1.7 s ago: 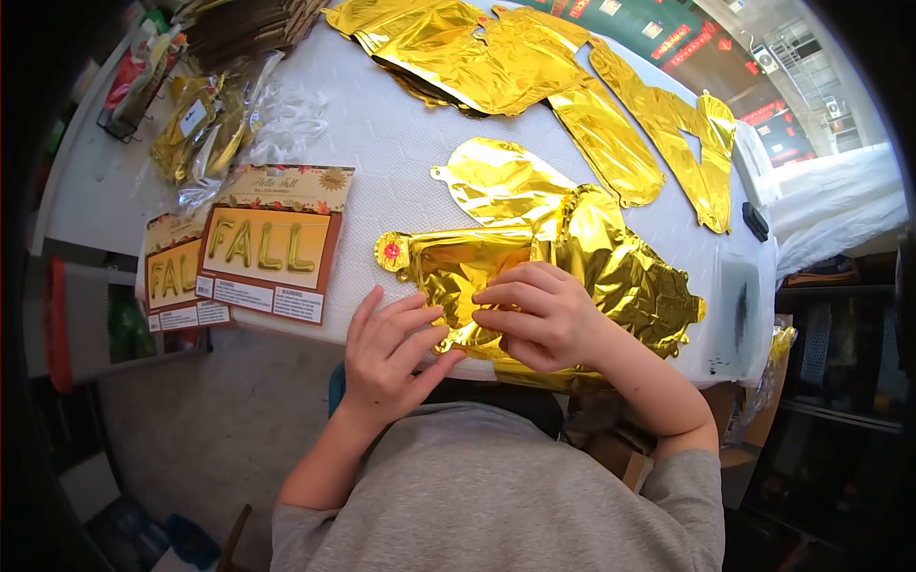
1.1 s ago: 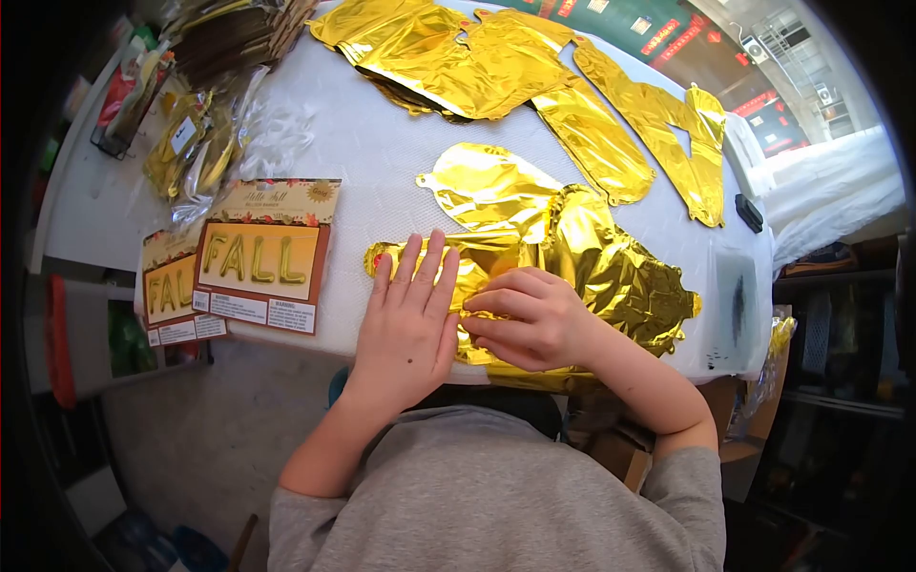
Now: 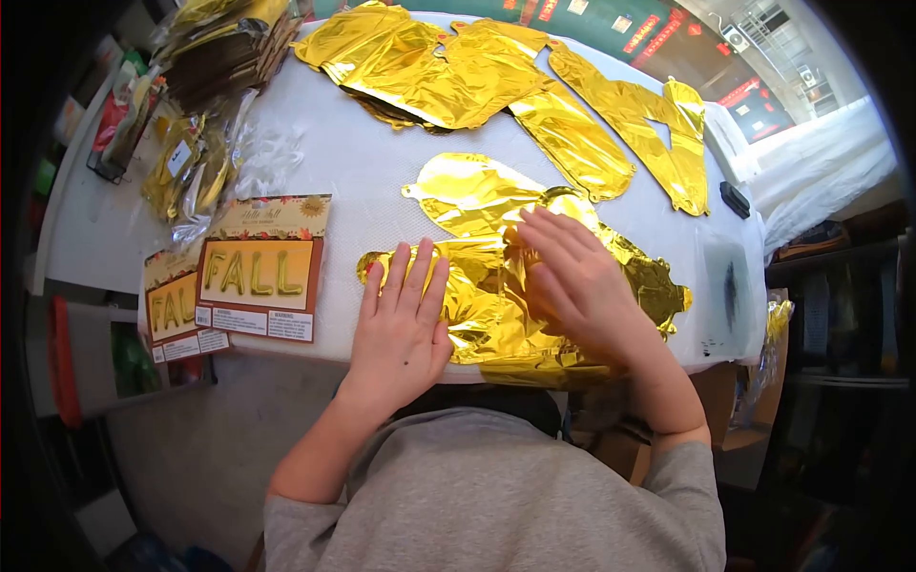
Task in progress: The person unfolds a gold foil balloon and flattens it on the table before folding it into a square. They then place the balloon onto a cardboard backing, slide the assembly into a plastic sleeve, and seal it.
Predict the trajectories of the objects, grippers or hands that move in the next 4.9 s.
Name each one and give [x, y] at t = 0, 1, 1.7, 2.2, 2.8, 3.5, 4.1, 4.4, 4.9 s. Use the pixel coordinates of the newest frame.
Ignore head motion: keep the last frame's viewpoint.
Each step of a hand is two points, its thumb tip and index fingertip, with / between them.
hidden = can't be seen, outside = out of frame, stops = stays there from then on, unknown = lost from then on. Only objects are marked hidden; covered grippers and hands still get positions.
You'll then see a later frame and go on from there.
gold foil letter balloon: [515, 293] [560, 294] [561, 294] [561, 293] [548, 289] stops
left hand: [433, 325]/[442, 257] [422, 324]/[435, 260] [424, 318]/[441, 257] [430, 321]/[441, 256] [497, 369]/[525, 321] stops
right hand: [541, 268]/[526, 225] [642, 320]/[647, 292] [654, 286]/[651, 263] [651, 282]/[656, 270] [590, 244]/[596, 207] [584, 243]/[596, 221] [585, 251]/[584, 230] [584, 240]/[588, 233] [586, 230]/[601, 229]

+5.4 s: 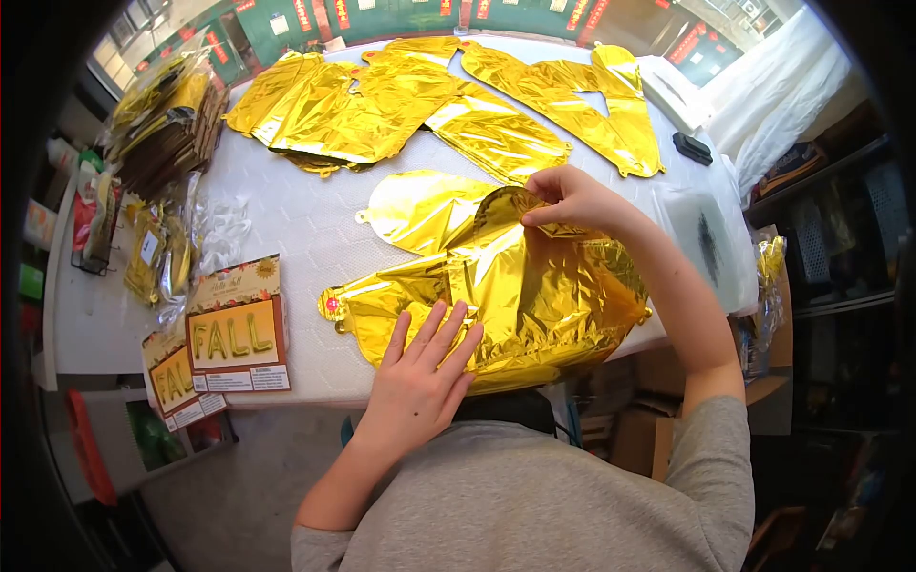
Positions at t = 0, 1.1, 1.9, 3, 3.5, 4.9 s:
gold foil letter balloon: [497, 290] [497, 291] [494, 305] stops
left hand: [467, 377]/[478, 327] [466, 378]/[477, 327] [464, 378]/[477, 328] [462, 397]/[480, 358] [420, 245]/[412, 198] [414, 319]/[411, 265]
right hand: [521, 223]/[547, 210] [489, 210]/[498, 195] [517, 279]/[509, 262] [512, 279]/[512, 272] [508, 282]/[491, 269] [515, 268]/[505, 260]

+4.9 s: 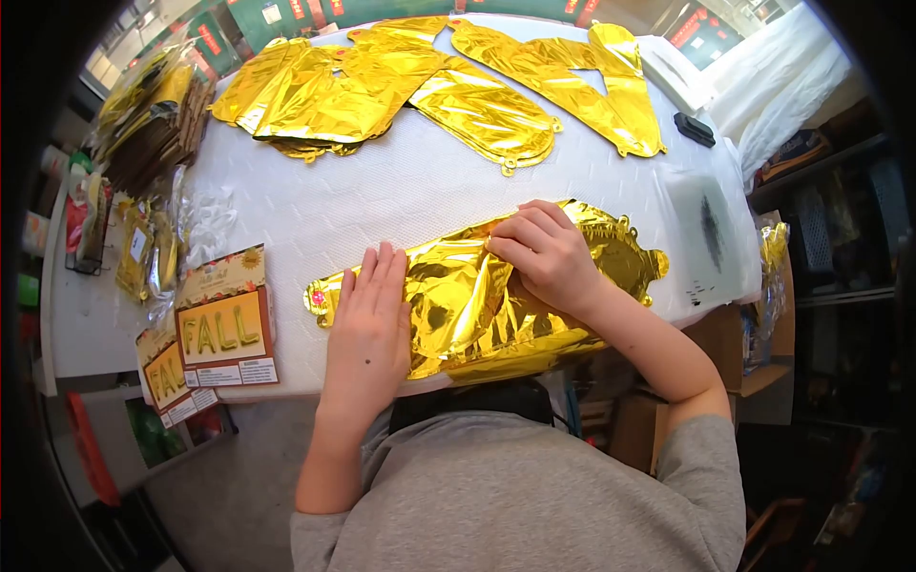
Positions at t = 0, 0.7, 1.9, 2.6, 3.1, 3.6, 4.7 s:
gold foil letter balloon: [484, 297] [497, 290] [511, 284] [504, 289] [510, 289] [508, 290] [502, 289]
left hand: [402, 307]/[398, 250] [476, 319]/[470, 256] [495, 343]/[469, 256] [493, 337]/[471, 262] [500, 321]/[488, 248] [492, 326]/[485, 257] unknown
right hand: [508, 252]/[497, 243] [526, 251]/[512, 241] [606, 296]/[617, 291] [549, 262]/[542, 231] [549, 260]/[546, 237] [556, 257]/[555, 240] [580, 248]/[589, 200]

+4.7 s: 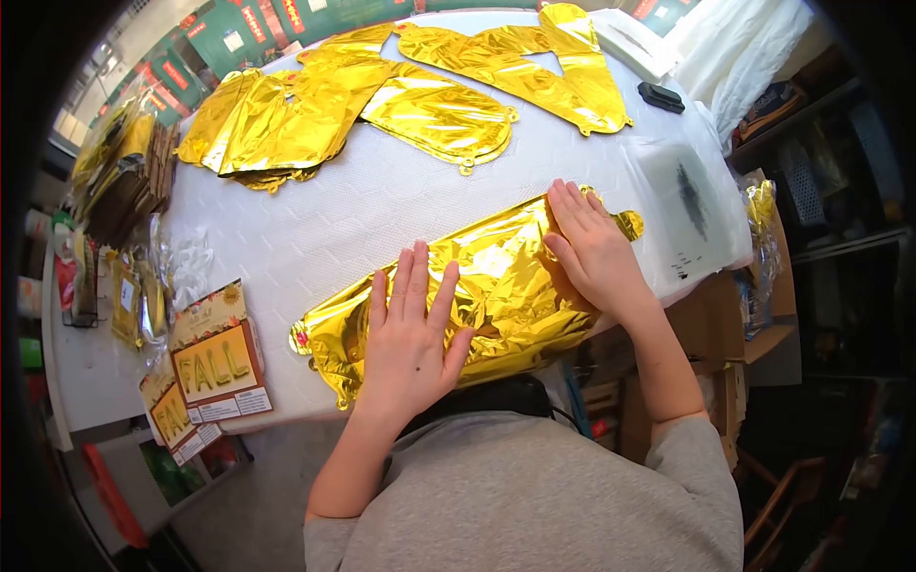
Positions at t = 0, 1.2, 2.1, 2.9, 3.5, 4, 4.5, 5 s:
gold foil letter balloon: [477, 290] [483, 290] [483, 309] [473, 302] [474, 310] [472, 311] [471, 301] [470, 294]
right hand: [550, 237]/[554, 187] [588, 343]/[587, 343] [552, 330]/[485, 302] [549, 313]/[483, 310] [537, 323]/[487, 313] [509, 355]/[492, 306] [512, 354]/[499, 305] [514, 351]/[511, 309]

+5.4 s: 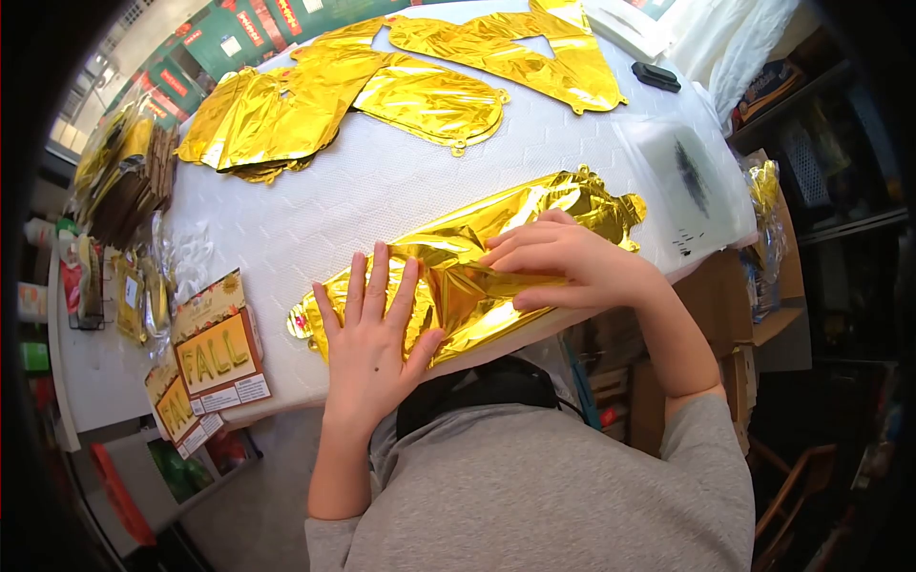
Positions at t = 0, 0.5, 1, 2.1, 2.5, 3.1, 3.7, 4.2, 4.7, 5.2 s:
gold foil letter balloon: [465, 269] [473, 267] [477, 262] [475, 263] [472, 263] [475, 261] [475, 263] [482, 256] [484, 259] [500, 236]
left hand: [437, 330]/[410, 261] [433, 329]/[409, 261] [430, 332]/[404, 261] [437, 337]/[381, 268] [436, 336]/[378, 267] [437, 339]/[379, 267] stops
right hand: [513, 308]/[493, 272] [588, 298]/[579, 267] [592, 281]/[599, 273] [595, 271]/[597, 263] [626, 248]/[612, 235] [502, 346]/[503, 271] [563, 312]/[593, 249] [473, 374]/[471, 306] [593, 293]/[617, 244] [420, 302]/[427, 230]

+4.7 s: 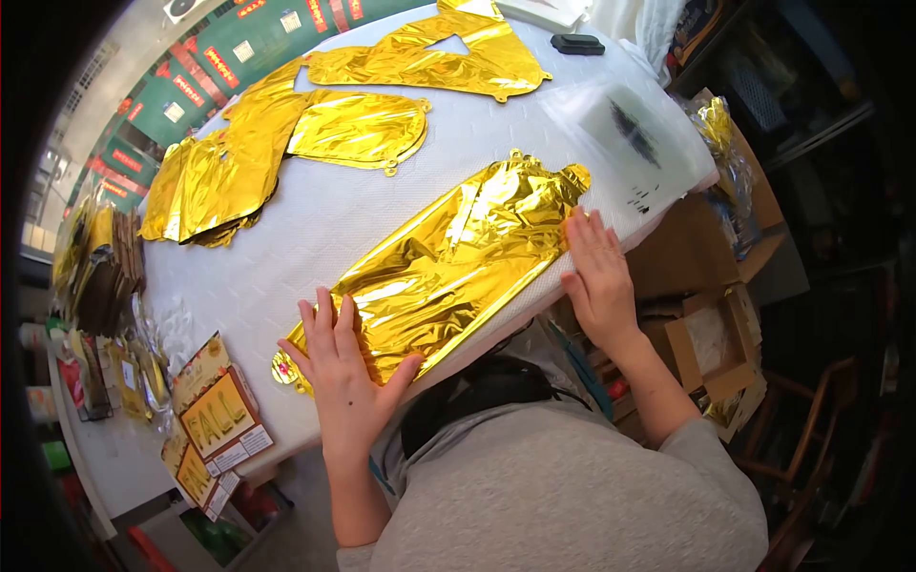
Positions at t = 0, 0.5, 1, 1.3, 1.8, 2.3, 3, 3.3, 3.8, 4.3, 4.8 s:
gold foil letter balloon: [441, 267] [454, 242] [458, 230] [457, 240] [431, 275] [423, 280] [400, 256] stops
FALL printed cardboard card: [190, 470] [190, 470] [190, 470] [190, 470] [190, 470] [190, 470] [190, 470] [190, 470] [195, 467] [194, 477] [208, 555]
right hand: [554, 274]/[566, 220] [385, 324]/[374, 255] [401, 313]/[396, 244] [376, 333]/[364, 266] [450, 252]/[453, 192] [478, 230]/[470, 179] [483, 202]/[486, 160] [490, 198]/[489, 157] [505, 206]/[497, 149] [508, 277]/[485, 232] [504, 320]/[485, 278]

